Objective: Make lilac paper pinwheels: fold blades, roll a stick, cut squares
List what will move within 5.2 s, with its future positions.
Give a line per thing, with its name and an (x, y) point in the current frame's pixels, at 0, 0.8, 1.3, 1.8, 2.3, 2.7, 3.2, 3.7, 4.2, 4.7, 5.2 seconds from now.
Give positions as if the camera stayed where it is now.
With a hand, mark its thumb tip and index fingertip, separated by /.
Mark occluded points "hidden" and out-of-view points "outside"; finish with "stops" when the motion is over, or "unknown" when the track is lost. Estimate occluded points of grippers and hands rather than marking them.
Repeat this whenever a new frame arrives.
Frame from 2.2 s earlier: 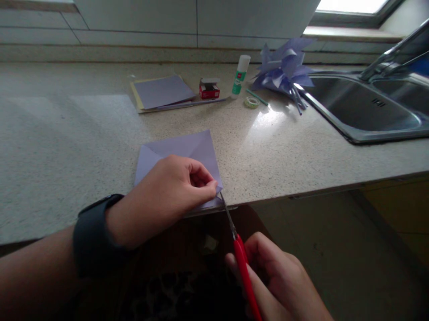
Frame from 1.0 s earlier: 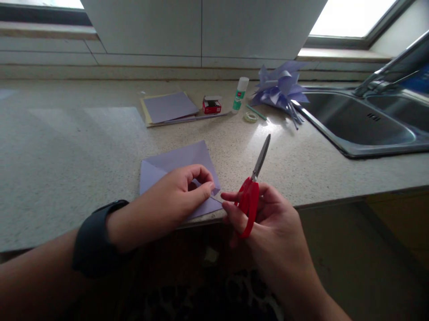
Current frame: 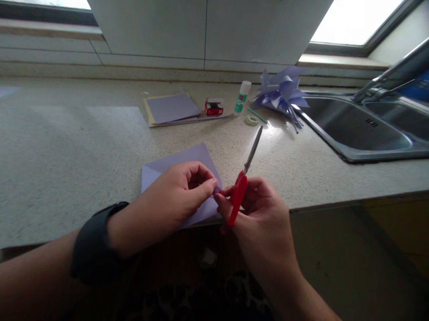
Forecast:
red-handled scissors: (244, 175) (259, 173) (249, 174) (251, 174) (255, 172) (271, 166) (274, 170) (285, 196) (291, 215) (294, 223) (277, 238)
creased lilac paper square: (180, 162) (184, 161) (183, 162) (185, 161) (185, 161) (169, 169) (185, 151) (202, 181) (219, 182) (207, 179) (217, 177)
left hand: (222, 182)/(218, 189) (224, 184)/(218, 191) (226, 188)/(221, 195) (224, 185)/(220, 193) (223, 183)/(220, 191) (220, 194)/(219, 199) (198, 187)/(201, 184) (185, 187)/(210, 180) (214, 184)/(220, 179) (247, 226)/(244, 219) (232, 231)/(239, 227)
right hand: (212, 197)/(230, 192) (225, 199)/(240, 193) (216, 201)/(233, 193) (219, 196)/(232, 192) (223, 196)/(236, 192) (245, 186)/(253, 183) (251, 190)/(257, 190) (281, 212)/(274, 211) (289, 235)/(279, 230) (291, 240)/(288, 246) (276, 253)/(277, 260)

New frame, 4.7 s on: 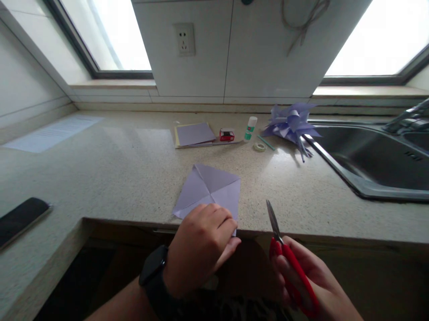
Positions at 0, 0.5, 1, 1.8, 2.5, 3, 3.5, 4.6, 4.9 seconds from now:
red-handled scissors: (280, 243) (263, 255) (253, 259) (257, 261) (251, 259) (251, 260) (248, 260) (253, 260) (253, 259)
creased lilac paper square: (210, 193) (217, 192) (213, 190) (208, 188) (206, 189) (205, 190) (207, 191) (200, 189) (200, 189)
left hand: (238, 238)/(236, 232) (222, 238)/(229, 237) (216, 223)/(220, 229) (222, 242)/(216, 231) (216, 225)/(214, 235) (218, 220)/(221, 227) (217, 215)/(221, 221) (227, 215)/(223, 220) (226, 215)/(223, 220)
right hand: (271, 255)/(275, 266) (257, 265)/(263, 278) (245, 273)/(256, 284) (249, 272)/(258, 283) (244, 272)/(251, 284) (242, 273)/(250, 284) (239, 275)/(248, 283) (243, 268)/(255, 283) (244, 267)/(256, 281)

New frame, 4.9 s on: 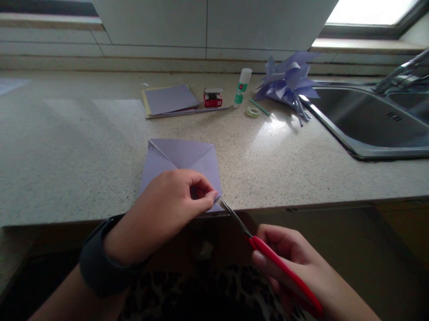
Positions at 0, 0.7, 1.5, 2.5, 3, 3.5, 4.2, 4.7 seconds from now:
red-handled scissors: (253, 240) (280, 214) (263, 186) (264, 187) (263, 185) (268, 215) (270, 252) (259, 241)
creased lilac paper square: (182, 166) (202, 171) (200, 168) (196, 167) (196, 167) (192, 169) (183, 159) (187, 163)
left hand: (218, 195)/(215, 201) (216, 191)/(210, 200) (229, 201)/(220, 191) (230, 201)/(221, 189) (231, 198)/(224, 192) (227, 198)/(223, 191) (223, 188)/(220, 181) (223, 191)/(223, 185)
right hand: (244, 254)/(257, 262) (266, 225)/(262, 232) (231, 204)/(238, 205) (230, 206)/(240, 203) (229, 203)/(240, 201) (260, 229)/(263, 235) (269, 265)/(273, 267) (253, 256)/(265, 263)

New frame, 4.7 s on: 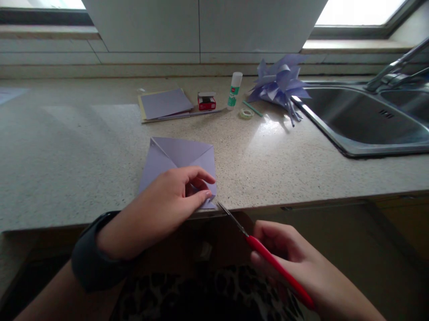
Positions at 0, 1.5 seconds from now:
left hand: (215, 191)/(216, 186) (220, 199)/(218, 194)
right hand: (242, 252)/(256, 260) (242, 259)/(264, 264)

